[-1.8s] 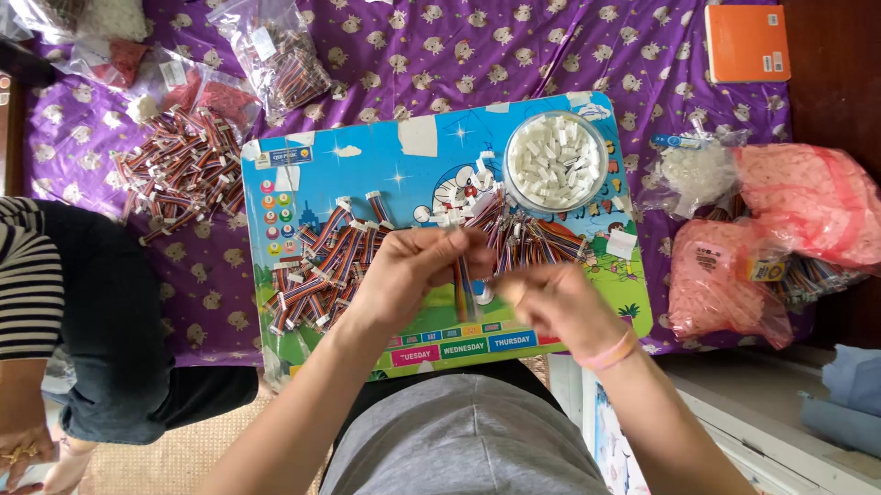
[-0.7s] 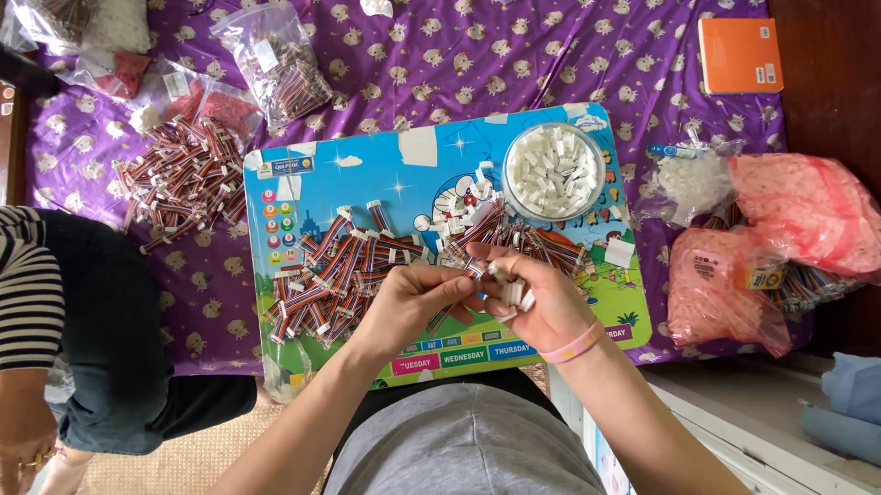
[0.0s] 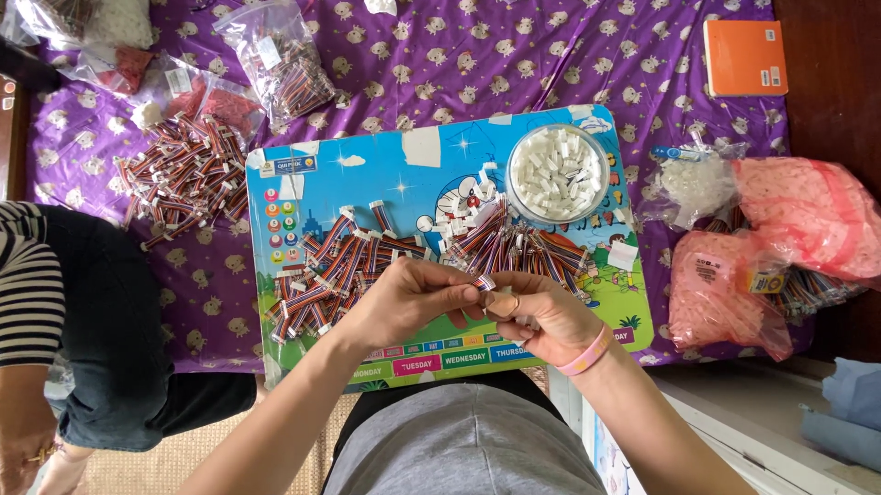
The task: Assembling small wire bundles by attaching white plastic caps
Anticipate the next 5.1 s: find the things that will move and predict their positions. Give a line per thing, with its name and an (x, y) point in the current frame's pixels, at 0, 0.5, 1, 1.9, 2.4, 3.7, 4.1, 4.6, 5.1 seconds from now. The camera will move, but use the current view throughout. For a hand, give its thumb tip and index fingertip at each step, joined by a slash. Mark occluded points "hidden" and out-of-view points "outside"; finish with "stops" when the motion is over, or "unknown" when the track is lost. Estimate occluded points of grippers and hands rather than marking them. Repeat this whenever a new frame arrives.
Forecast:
multicolored ribbon wire bundle: (454, 296) (426, 308) (425, 301) (426, 301) (432, 302) (462, 291) (460, 294) (461, 292) hidden
handful of white plastic caps: (523, 322) (538, 314) (533, 312) (531, 311) (534, 312) (516, 293) (514, 298) (509, 301) hidden
left hand: (478, 295)/(487, 299) (472, 301)/(478, 305) (469, 303)/(470, 309) (472, 300)/(474, 306) (470, 302)/(472, 305) (469, 298)/(469, 321) (462, 301)/(463, 322) (463, 298)/(469, 314) (460, 291)/(458, 299)
right hand: (490, 300)/(481, 283) (501, 297)/(485, 279) (495, 301)/(480, 279) (496, 302)/(482, 278) (493, 297)/(479, 278) (482, 295)/(475, 281) (472, 297)/(471, 292) (477, 302)/(475, 292) (482, 269)/(478, 271)

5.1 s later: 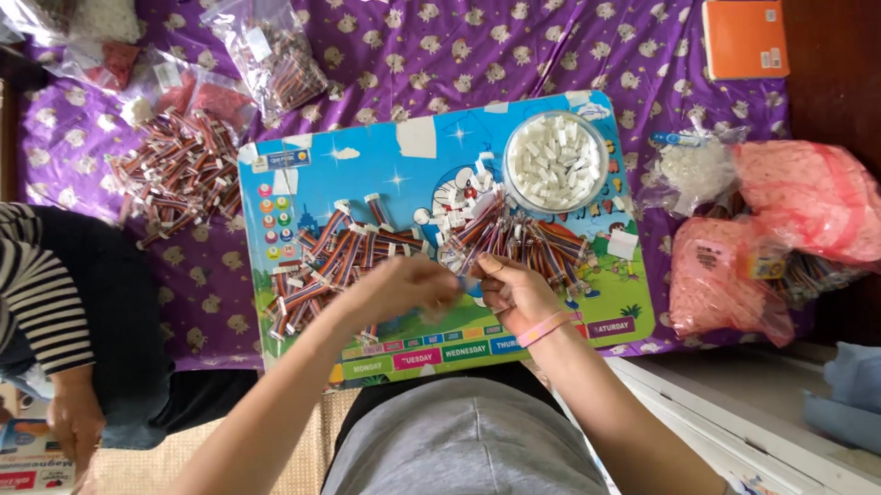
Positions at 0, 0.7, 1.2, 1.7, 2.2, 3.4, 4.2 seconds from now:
multicolored ribbon wire bundle: hidden hidden (550, 258) (552, 257) (554, 262) (482, 309) (467, 291)
left hand: (457, 280)/(456, 288) (451, 324)/(452, 322) (397, 265)/(388, 251) (483, 293)/(481, 295) (487, 296)/(489, 307) (515, 278)/(512, 305) (491, 271)/(496, 285)
right hand: (480, 257)/(476, 258) (545, 271)/(549, 287) (548, 275)/(554, 274) (540, 268)/(557, 265) (557, 257)/(543, 267) (498, 258)/(485, 254) (513, 249)/(498, 233)

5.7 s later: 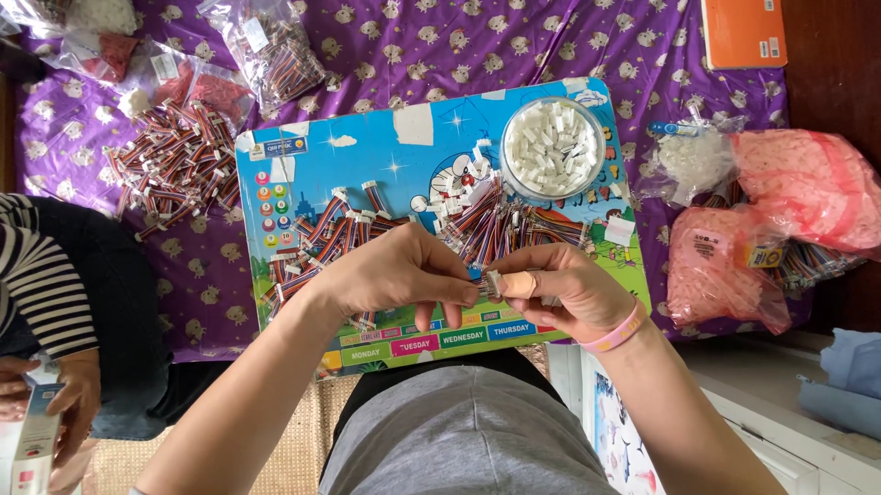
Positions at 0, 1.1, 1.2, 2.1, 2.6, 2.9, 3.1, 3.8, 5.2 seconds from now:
multicolored ribbon wire bundle: (438, 298) (469, 268) (469, 268) (460, 253) (389, 248) (392, 245) hidden hidden hidden
multicolored ribbon wire bundle: hidden hidden hidden hidden hidden (560, 222) (557, 219) (484, 217) (471, 298)
small white plastic cap: (491, 283) (484, 270) (483, 270) (472, 255) hidden hidden hidden hidden hidden
handful of white plastic caps: (548, 300) (532, 267) (530, 267) (515, 262) hidden hidden hidden hidden hidden
left hand: (473, 300)/(480, 301) (473, 280)/(477, 291) (470, 278)/(474, 288) (458, 257)/(464, 272) (384, 249)/(379, 244) (413, 247)/(407, 233) (437, 254)/(440, 250) (500, 249)/(505, 265) (504, 266)/(498, 295)
right hand: (504, 287)/(489, 275) (486, 268)/(482, 264) (482, 265)/(481, 262) (468, 258)/(467, 251) (576, 232)/(580, 224) (580, 230)/(582, 227) (576, 237)/(577, 245) (503, 272)/(488, 274) (486, 241)/(473, 242)

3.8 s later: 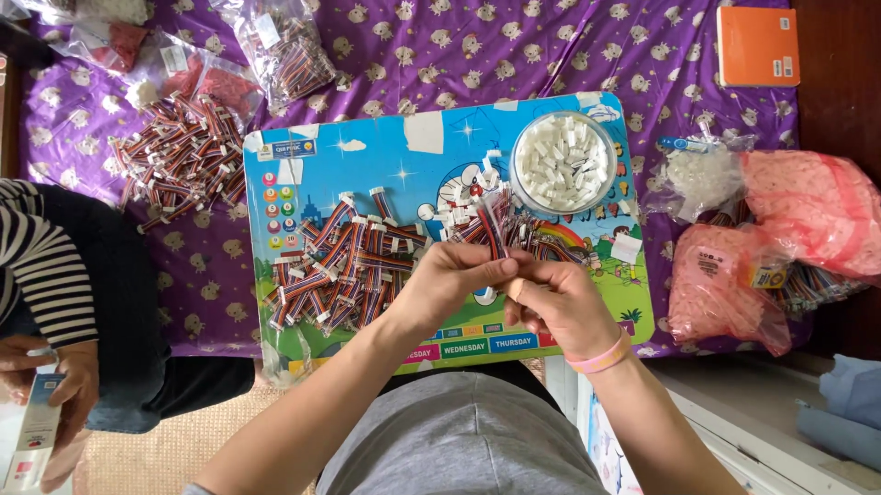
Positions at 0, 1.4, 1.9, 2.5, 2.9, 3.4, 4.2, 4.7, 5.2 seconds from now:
multicolored ribbon wire bundle: (494, 234) (480, 319) (475, 336) (454, 298) (471, 310) (473, 313) (445, 321) (449, 323) (431, 322)
small white plastic cap: hidden hidden hidden (523, 265) (499, 297) (500, 304) (500, 305) (501, 306) (494, 306)
handful of white plastic caps: hidden hidden hidden (542, 293) (546, 327) hidden hidden hidden hidden
left hand: (510, 268)/(514, 284) (516, 292)/(509, 321) (507, 303)/(512, 316) (476, 273)/(487, 282) (495, 315)/(504, 321) (495, 324)/(506, 331) (483, 323)/(492, 326) (485, 326)/(495, 326) (479, 323)/(487, 324)
right hand: (510, 290)/(495, 290) (498, 262)/(484, 262) (479, 273)/(468, 277) (531, 273)/(500, 249) (508, 299)/(492, 285) (504, 311)/(488, 295) (511, 316)/(492, 287) (513, 313)/(495, 287) (500, 314)/(489, 292)

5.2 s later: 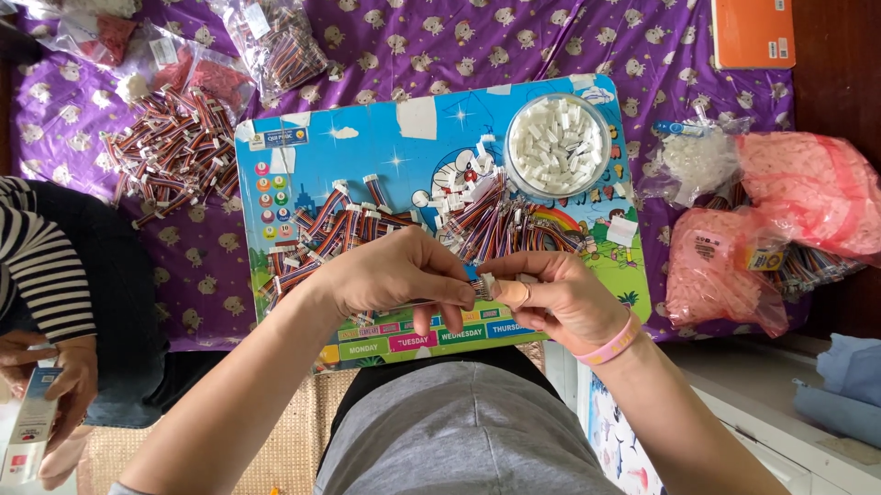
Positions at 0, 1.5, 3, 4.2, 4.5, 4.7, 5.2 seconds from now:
multicolored ribbon wire bundle: (424, 302) (466, 267) (471, 258) hidden hidden hidden hidden
multicolored ribbon wire bundle: hidden hidden hidden (524, 245) (508, 224) (488, 222) (480, 235)
small white plastic cap: (487, 286) (482, 269) (483, 258) hidden hidden hidden hidden
left hand: (471, 301)/(479, 303) (470, 271)/(469, 299) (465, 259)/(458, 269) (504, 271)/(506, 270) (507, 235)/(518, 246) (507, 236)/(517, 255) (493, 255)/(495, 279)
right hand: (493, 293)/(481, 273) (483, 273)/(482, 259) (484, 260)/(483, 251) (548, 263)/(542, 252) (505, 266)/(499, 266) (499, 270)/(495, 275) (487, 282)/(492, 290)

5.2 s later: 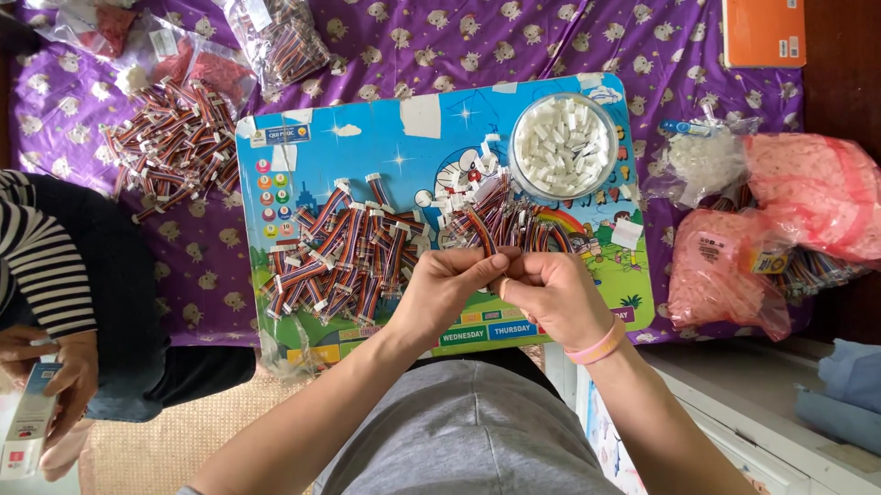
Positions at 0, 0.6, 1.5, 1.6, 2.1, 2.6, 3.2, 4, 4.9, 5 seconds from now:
multicolored ribbon wire bundle: (486, 239) (481, 307) (467, 268) (467, 269) (464, 294) (425, 317) (423, 312) (473, 285) (470, 276) (471, 276)
small white plastic cap: hidden hidden (497, 260) (490, 257) (495, 280) (499, 282) (496, 294) (487, 287) (481, 280) (482, 279)
handful of white plastic caps: hidden hidden (541, 292) (545, 296) (542, 307) (557, 308) (559, 320) hidden (521, 286) (521, 286)
left hand: (499, 261)/(501, 285) (514, 268)/(518, 282) (481, 261)/(487, 273) (481, 265)/(487, 277) (491, 298)/(494, 311) (482, 302)/(488, 311) (483, 308)/(482, 312) (478, 296)/(472, 314) (469, 284)/(469, 308) (467, 283)/(468, 306)
right hand: (493, 286)/(498, 294) (503, 255)/(488, 253) (512, 265)/(494, 241) (506, 262)/(493, 243) (497, 274)/(480, 262) (511, 285)/(495, 267) (508, 300)/(494, 279) (485, 292)/(487, 278) (476, 285)/(479, 275) (477, 285)/(479, 276)

